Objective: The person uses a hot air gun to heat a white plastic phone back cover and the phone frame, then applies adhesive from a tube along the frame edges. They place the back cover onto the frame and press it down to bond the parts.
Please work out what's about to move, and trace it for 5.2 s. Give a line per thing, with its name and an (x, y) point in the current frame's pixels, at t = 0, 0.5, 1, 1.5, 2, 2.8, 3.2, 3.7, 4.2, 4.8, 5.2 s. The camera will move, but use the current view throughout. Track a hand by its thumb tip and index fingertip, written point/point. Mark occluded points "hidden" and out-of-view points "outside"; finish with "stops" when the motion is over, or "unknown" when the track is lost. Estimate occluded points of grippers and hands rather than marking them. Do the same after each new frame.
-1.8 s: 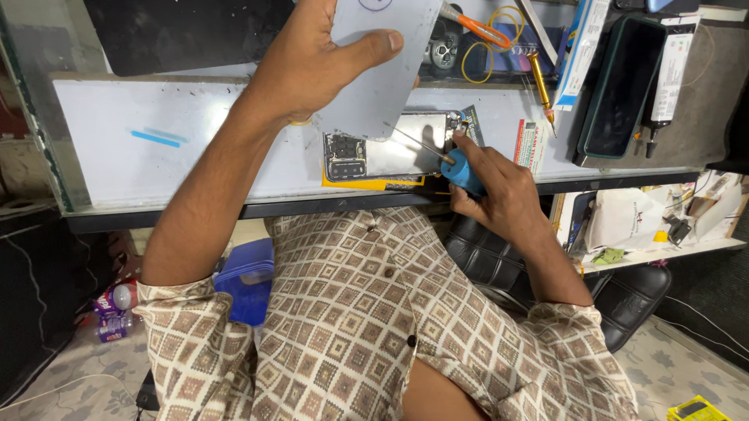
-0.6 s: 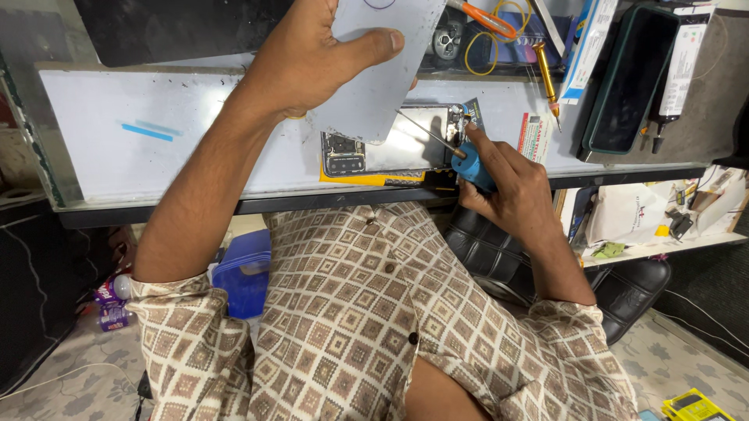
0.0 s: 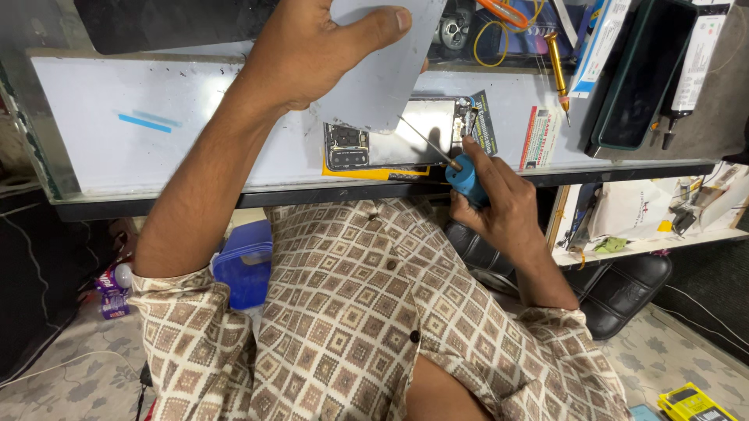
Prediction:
white plastic phone back cover: (384, 37) (382, 37) (381, 36) (381, 38) (390, 35) (388, 30) (390, 12) outside outside outside (405, 4)
blue rotary tool with metal rod: (467, 180) (447, 186) (436, 189) (422, 189) (422, 184) (414, 179) (429, 181) (440, 154) (438, 153) (432, 154) (517, 149)
right hand: (455, 187)/(471, 136) (434, 194)/(454, 143) (423, 199)/(441, 147) (413, 202)/(428, 150) (412, 194)/(433, 141) (403, 189)/(424, 133) (413, 189)/(437, 134) (426, 165)/(453, 109) (425, 164)/(455, 109) (418, 167)/(447, 109) (491, 153)/(522, 120)

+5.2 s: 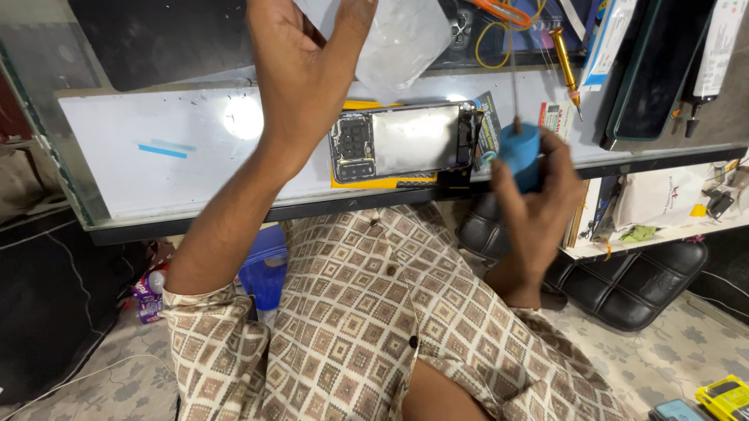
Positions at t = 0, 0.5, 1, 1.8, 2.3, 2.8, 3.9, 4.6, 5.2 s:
white plastic phone back cover: (392, 26) (375, 21) (420, 61) (369, 111) (374, 156) (364, 106) (347, 85) (307, 98) (232, 128)
blue rotary tool with metal rod: (520, 157) (510, 95) (522, 73) (528, 68) (554, 114) (488, 161) (434, 214) (421, 220) (416, 217)
left hand: outside (372, 38)/outside (404, 125)/(405, 78) (347, 154)/(339, 105) (333, 179)/(363, 107) (362, 175)/(341, 27) (228, 46)/(394, 59) (190, 79)/(359, 63) (174, 166)/(290, 76)
right hand: (493, 161)/(524, 127) (491, 109)/(523, 59) (474, 88)/(538, 6) (502, 80)/(549, 9) (551, 94)/(556, 39) (465, 138)/(496, 84) (423, 224)/(437, 165) (410, 232)/(423, 174) (406, 232)/(419, 171)

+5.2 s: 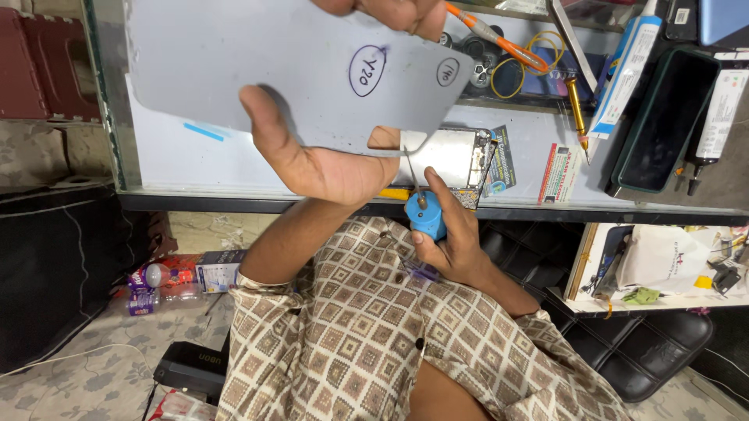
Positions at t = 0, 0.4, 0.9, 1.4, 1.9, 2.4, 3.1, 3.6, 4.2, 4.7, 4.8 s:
white plastic phone back cover: (293, 68) (279, 95) (277, 119) (314, 116) (312, 118) (313, 116) (253, 60) (246, 65) (273, 51) (321, 19) (320, 19)
blue rotary tool with metal rod: (425, 216) (426, 216) (417, 218) (413, 220) (413, 219) (412, 219) (506, 189) (511, 94) (509, 79) (532, 89) (532, 89)
left hand: (235, 99)/(350, 25) (278, 136)/(309, 41) (315, 159)/(307, 72) (336, 145)/(397, 116) (347, 151)/(398, 138) (355, 153)/(398, 134) (300, 64)/(313, 23) (288, 77)/(263, 66) (288, 63)/(237, 22) outside/(307, 5) unknown
right hand: (414, 231)/(432, 172) (413, 227)/(435, 171) (405, 232)/(425, 174) (399, 234)/(419, 175) (400, 234)/(420, 174) (397, 235)/(414, 175) (479, 195)/(518, 148) (493, 116)/(509, 66) (499, 113)/(522, 61) (589, 117)/(628, 87) (602, 98)/(635, 73)

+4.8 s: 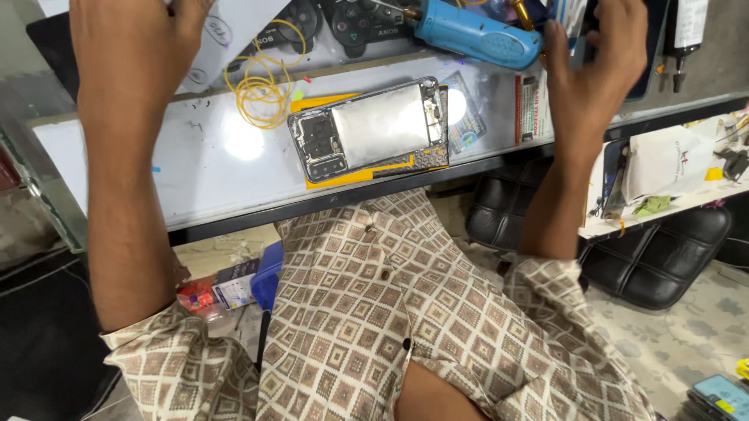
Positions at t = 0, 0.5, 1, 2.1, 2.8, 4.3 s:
white plastic phone back cover: (205, 26) (191, 33) (191, 33) hidden hidden hidden
blue and white adhesive tube: (571, 16) (494, 88) (410, 167) (407, 220) (391, 235) (410, 161)
small white tube cap: hidden hidden hidden (358, 245) (343, 263) (273, 214)
right hand: (555, 32)/outside outside/(611, 10) (450, 183)/(422, 135) (405, 244)/(387, 217) (390, 259)/(369, 229) (444, 172)/(404, 140)

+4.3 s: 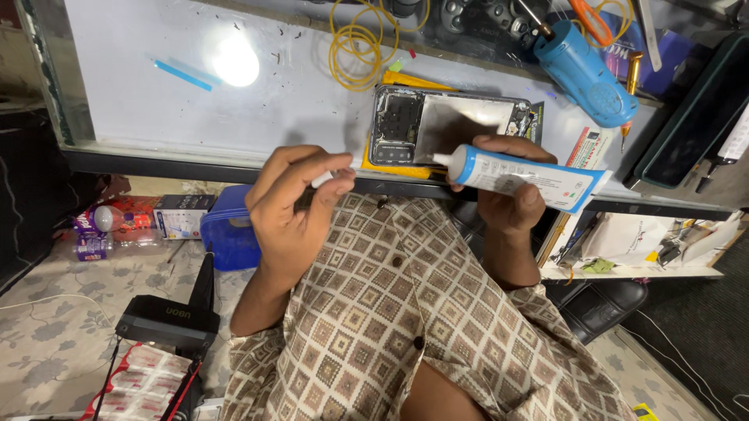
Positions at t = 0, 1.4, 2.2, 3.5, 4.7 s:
blue and white adhesive tube: (524, 178) (484, 132) (475, 184) (478, 137) (471, 135)
left hand: (344, 174)/(342, 157) (381, 158)/(366, 121) (369, 137)/(364, 125) (379, 172)/(370, 141) (377, 170)/(370, 135)
right hand: (528, 195)/(486, 146) (451, 137)/(447, 100) (444, 194)/(450, 139) (441, 140)/(447, 102) (438, 136)/(439, 103)

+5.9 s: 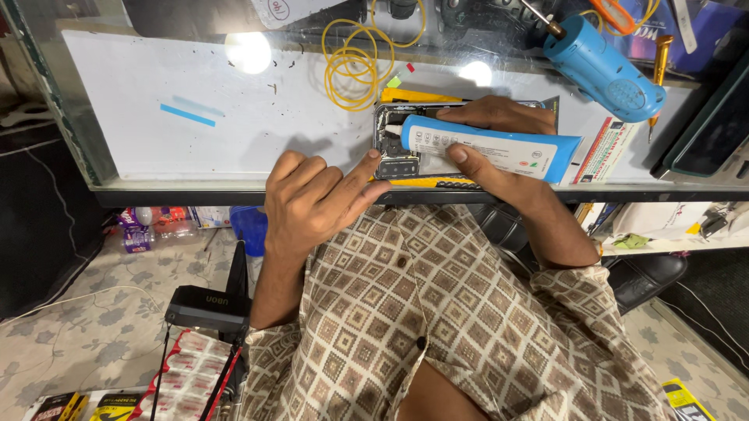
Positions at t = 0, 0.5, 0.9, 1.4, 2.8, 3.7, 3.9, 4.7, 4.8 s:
blue and white adhesive tube: (487, 147) (491, 144) (486, 142) (484, 138) (508, 138) (523, 142) (528, 141) (537, 142) (541, 143)
right hand: (447, 148)/(449, 118) (453, 143)/(453, 110) (445, 144)/(448, 106) (445, 142)/(449, 102) (468, 135)/(471, 107) (483, 132)/(485, 110) (487, 131)/(489, 109) (503, 130)/(502, 110) (505, 131)/(504, 110)

